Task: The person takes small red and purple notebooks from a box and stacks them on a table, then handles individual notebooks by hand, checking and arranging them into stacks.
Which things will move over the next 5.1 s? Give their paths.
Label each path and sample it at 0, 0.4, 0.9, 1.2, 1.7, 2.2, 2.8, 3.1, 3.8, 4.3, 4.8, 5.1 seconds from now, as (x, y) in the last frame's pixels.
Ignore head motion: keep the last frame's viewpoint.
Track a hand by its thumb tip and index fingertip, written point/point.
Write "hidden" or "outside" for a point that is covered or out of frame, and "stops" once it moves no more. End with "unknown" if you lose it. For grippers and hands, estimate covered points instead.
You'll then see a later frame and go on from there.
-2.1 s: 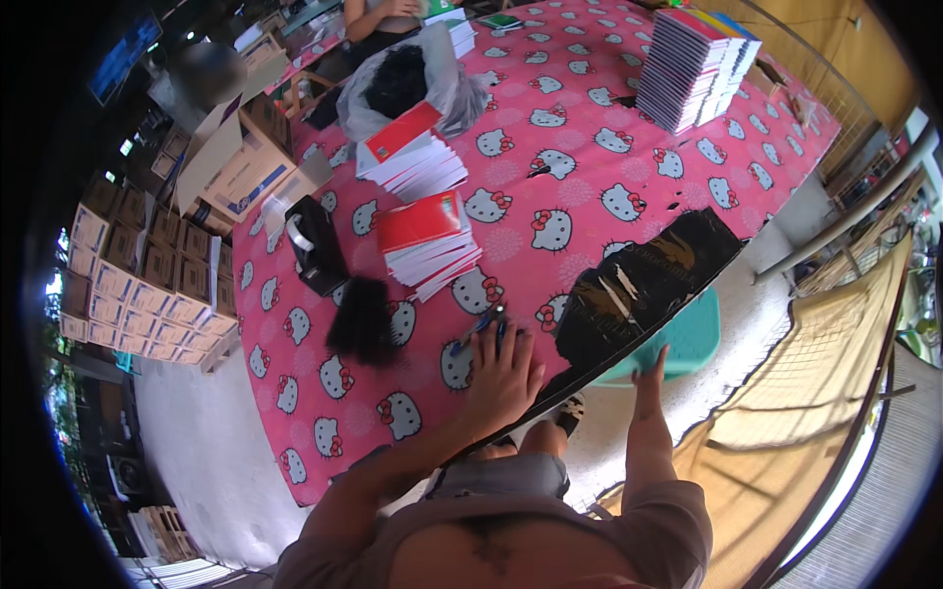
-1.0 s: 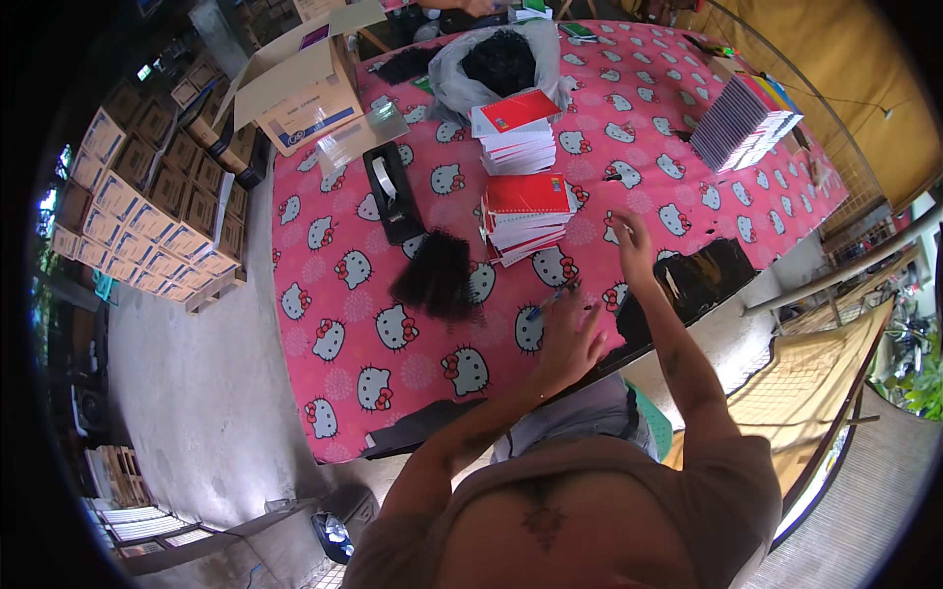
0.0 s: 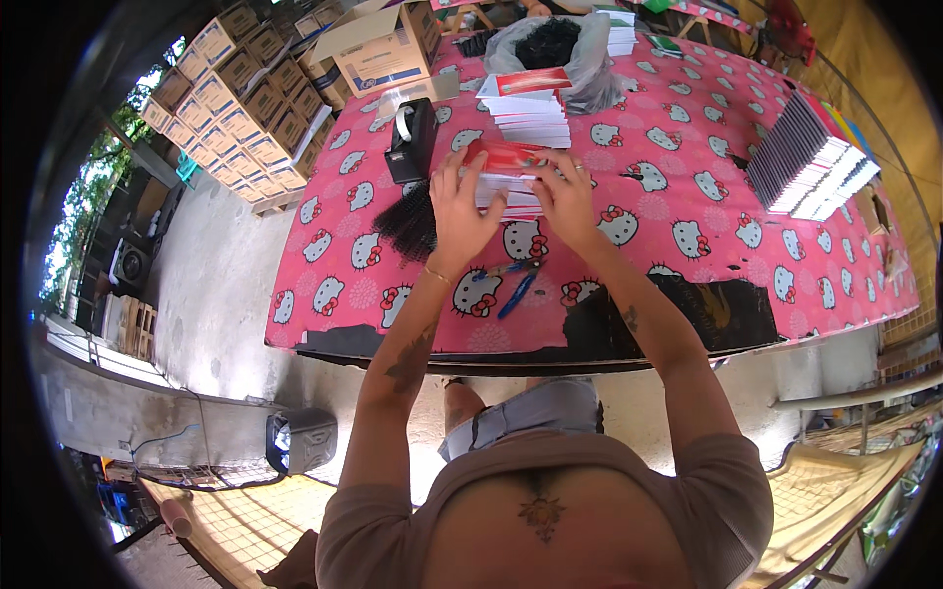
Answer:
blue-handled pliers: (516, 280) (477, 275) (352, 277) stops
small red notebook: (510, 159) (565, 249) (524, 291) (535, 299) (520, 293) (516, 300) (513, 306) (507, 315) (504, 314) (509, 318) (518, 315) (491, 327)
black spiral coil: hidden hidden hidden hidden hidden (449, 305) (448, 302) (452, 304) (446, 297) (449, 309) (447, 307) (466, 315)
left hand: (500, 184)/(478, 153) (479, 293)/(469, 263) (484, 295)/(474, 253) (503, 304)/(502, 270) (433, 221)/(425, 216) (458, 308)/(456, 296) (462, 302)/(456, 288) (477, 313)/(465, 275) (507, 350)/(472, 307) (521, 338)/(487, 285) (532, 330)/(498, 275) (538, 350)/(517, 300)
right hand: (535, 182)/(531, 167) (615, 245)/(611, 240) (549, 291)/(558, 268) (546, 299)/(548, 283) (537, 299)/(529, 281) (531, 302)/(523, 285) (529, 309)/(521, 293) (524, 311)/(515, 296) (509, 315)/(501, 298) (511, 324)/(501, 305) stops

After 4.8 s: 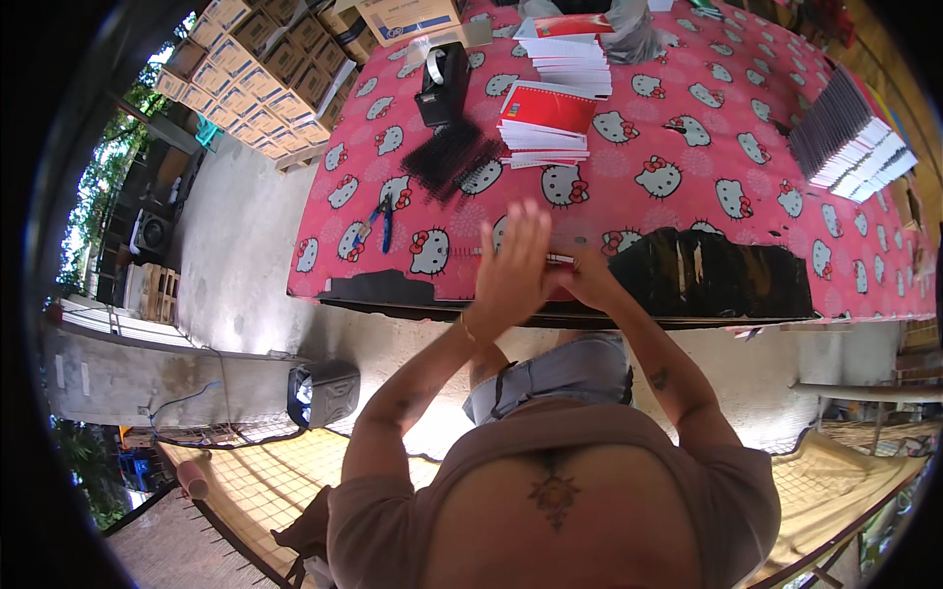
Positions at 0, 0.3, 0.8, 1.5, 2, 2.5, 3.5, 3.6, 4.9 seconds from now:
small red notebook: (554, 262) (526, 274) (559, 269) (649, 234) (691, 199) stops
bundle of red notebooks: (547, 119) (547, 119) (547, 119) (547, 119) (544, 122) (530, 122) (502, 121) (503, 123) (542, 112)
black spiral coil: (479, 252) (499, 260) (540, 255) (678, 222) (670, 203) stops
left hand: (569, 278)/(536, 218) (576, 300)/(556, 245) (555, 264)/(554, 250) (562, 179)/(562, 165) (507, 100)/(500, 109) (503, 101)/(498, 105) (497, 103)/(469, 84) (503, 106)/(475, 80) (528, 97)/(517, 99)
right hand: (545, 273)/(534, 249) (543, 274)/(536, 252) (578, 259)/(573, 248) (662, 210)/(666, 184) (568, 162)/(578, 119) (553, 164)/(563, 128) (603, 165)/(621, 128) (609, 167)/(630, 126) (564, 98)/(565, 109)

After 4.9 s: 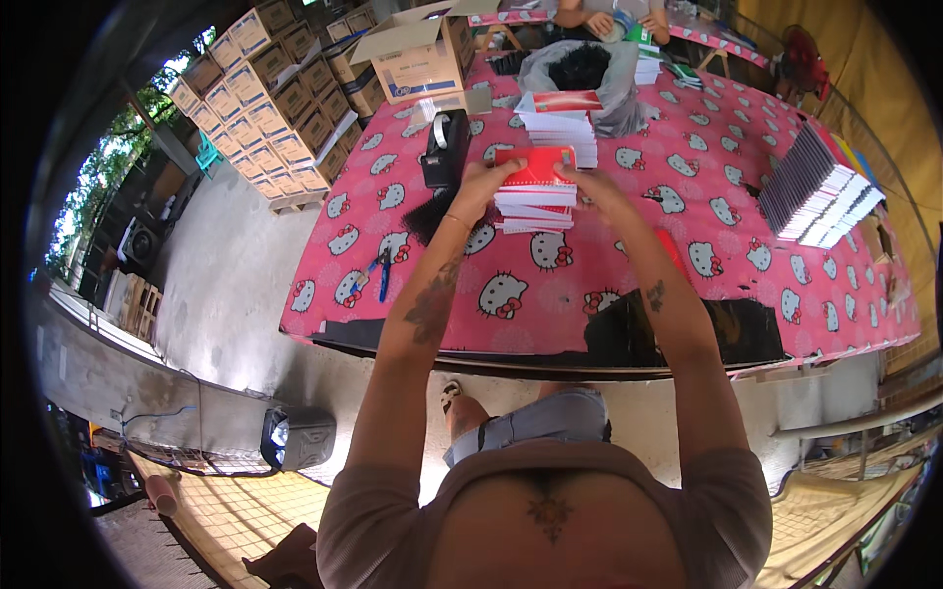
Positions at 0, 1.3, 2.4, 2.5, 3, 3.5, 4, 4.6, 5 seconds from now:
small red notebook: (535, 165) (568, 179) (563, 288) (556, 288) (549, 294) (549, 297) (546, 302) (539, 311) (542, 314)
bundle of red notebooks: (535, 183) (567, 205) stops
black spiral coil: hidden hidden hidden hidden (466, 266) (481, 286) (482, 293) stops
left hand: (524, 169)/(513, 170) (572, 203)/(567, 181) (517, 272)/(513, 267) (483, 243)/(475, 236) (484, 260)/(483, 242) (490, 291)/(489, 278) (491, 301)/(488, 288) (510, 304)/(491, 267) (496, 306)/(494, 292)
right hand: (555, 171)/(555, 181) (591, 185)/(582, 191) (576, 293)/(580, 281) (571, 293)/(572, 283) (561, 299)/(553, 281) (561, 302)/(552, 284) (559, 308)/(550, 293) (550, 315)/(540, 297) (550, 316)/(540, 299)

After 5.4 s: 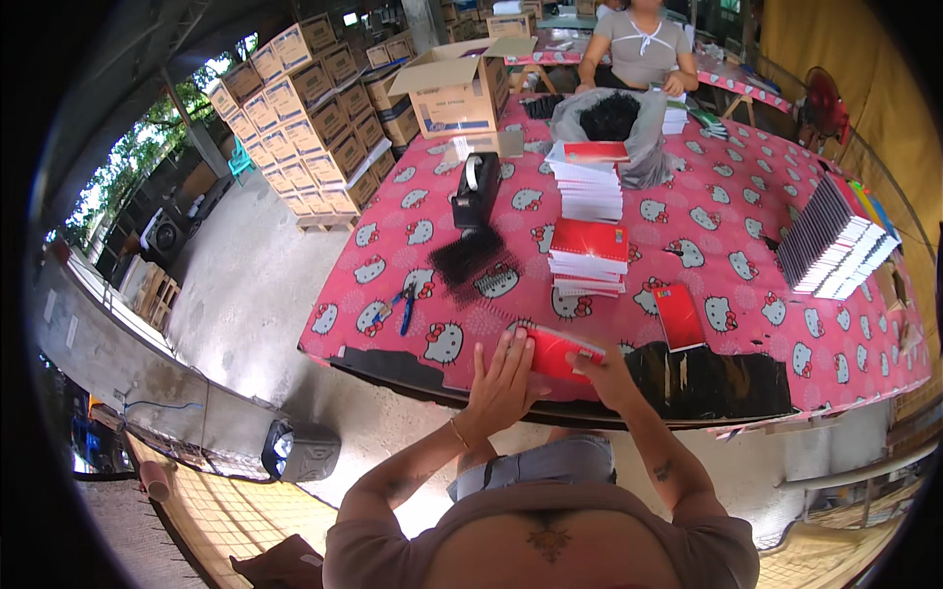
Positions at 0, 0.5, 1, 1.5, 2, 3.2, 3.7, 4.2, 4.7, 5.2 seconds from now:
small red notebook: (561, 355) (569, 353) (563, 362) (563, 364) (572, 364) (678, 308) stops
small red notebook: (589, 240) (589, 240) (589, 240) (589, 240) (589, 240) (599, 234) (587, 347) (574, 352) stops
black spiral coil: (510, 320) (536, 329) (530, 343) (515, 344) (567, 354) (661, 310) stops
black spiral coil: hidden hidden hidden hidden hidden hidden hidden (502, 310) (511, 337) (519, 332)
left hand: (548, 373)/(525, 325) (557, 380)/(535, 329) (568, 401)/(548, 350) (569, 395)/(558, 340) (572, 363)/(571, 340) (578, 260)/(591, 243) (543, 307)/(536, 290) (519, 309)/(524, 295) (524, 337)/(525, 334) (533, 342)/(535, 327)
right hand: (570, 356)/(563, 336) (571, 359)/(563, 339) (560, 366)/(552, 347) (557, 368)/(549, 351) (566, 370)/(560, 348) (658, 336)/(676, 293) (595, 353)/(594, 338) (583, 358)/(579, 341) stops

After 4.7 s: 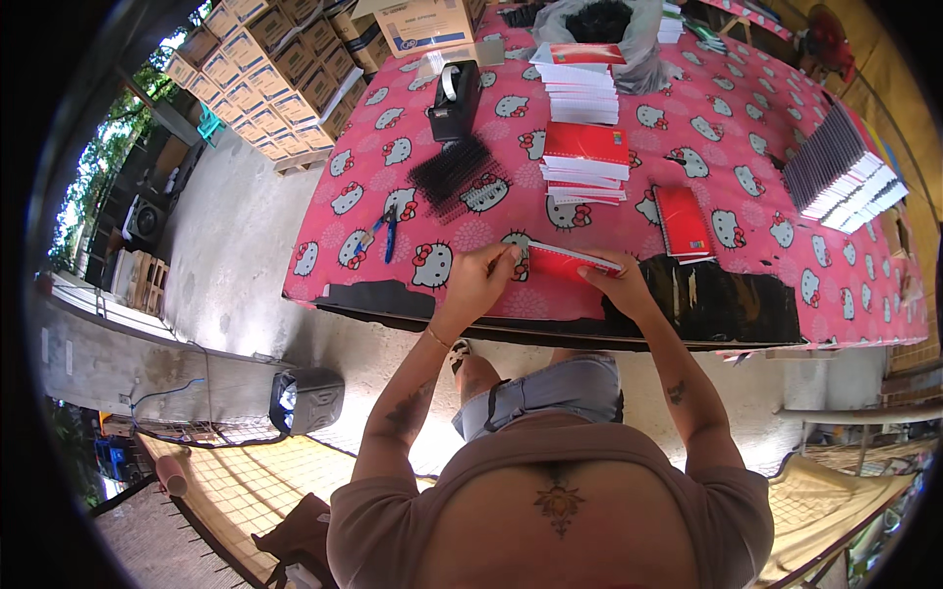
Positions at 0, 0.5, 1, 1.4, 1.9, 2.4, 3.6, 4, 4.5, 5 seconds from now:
small red notebook: (572, 265) (568, 267) (556, 279) (552, 273) (559, 285) (537, 275) (569, 285) (656, 226) (684, 225) (684, 225)
small red notebook: (586, 143) (586, 143) (586, 143) (586, 143) (586, 143) (586, 143) (586, 143) (587, 144) (595, 248) (568, 271)
black spiral coil: (501, 255) (509, 248) (522, 253) (521, 255) (529, 269) (519, 261) (572, 268) (627, 223) (663, 225) (663, 225)
left hand: (515, 253)/(516, 250) (525, 258)/(527, 241) (546, 280)/(516, 227) (543, 300)/(525, 250) (559, 297)/(541, 239) (568, 320)/(552, 262) (564, 280)/(564, 263) (601, 174)/(606, 154) (571, 237)/(585, 221) (516, 214)/(518, 200)
right hand: (581, 272)/(575, 253) (580, 273)/(573, 254) (563, 275)/(557, 258) (557, 275)/(549, 258) (557, 281)/(547, 260) (553, 284)/(542, 263) (585, 273)/(580, 260) (666, 228)/(680, 196) (606, 258)/(622, 215) (583, 273)/(582, 259)

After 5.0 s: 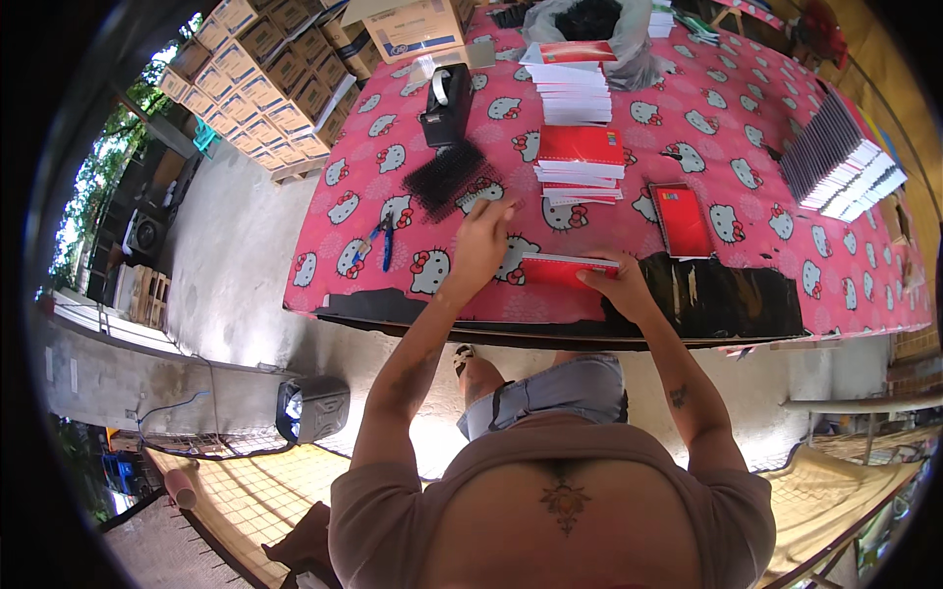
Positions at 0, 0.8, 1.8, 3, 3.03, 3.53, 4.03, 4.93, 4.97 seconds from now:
small red notebook: (567, 272) (569, 273) (552, 283) (531, 284) (531, 287) (567, 292) (569, 288) (681, 220) (679, 217)
small red notebook: (581, 144) (581, 144) (581, 144) (581, 144) (581, 144) (581, 144) (581, 144) (586, 151) (594, 192)
black spiral coil: (489, 215) (504, 258) (511, 257) (520, 273) (516, 276) (567, 275) (573, 273) hidden hidden
left hand: (513, 217)/(515, 204) (518, 265)/(517, 248) (540, 270)/(508, 216) (577, 331)/(563, 274) (579, 334)/(565, 276) (566, 283)/(567, 267) (564, 287)/(567, 267) (568, 185)/(576, 168) (573, 207)/(580, 191)
right hand: (582, 275)/(581, 260) (581, 275)/(579, 261) (561, 280)/(557, 267) (554, 294)/(544, 272) (554, 294)/(544, 273) (588, 286)/(578, 269) (585, 283)/(588, 275) (635, 244)/(661, 195) (625, 252)/(647, 206)

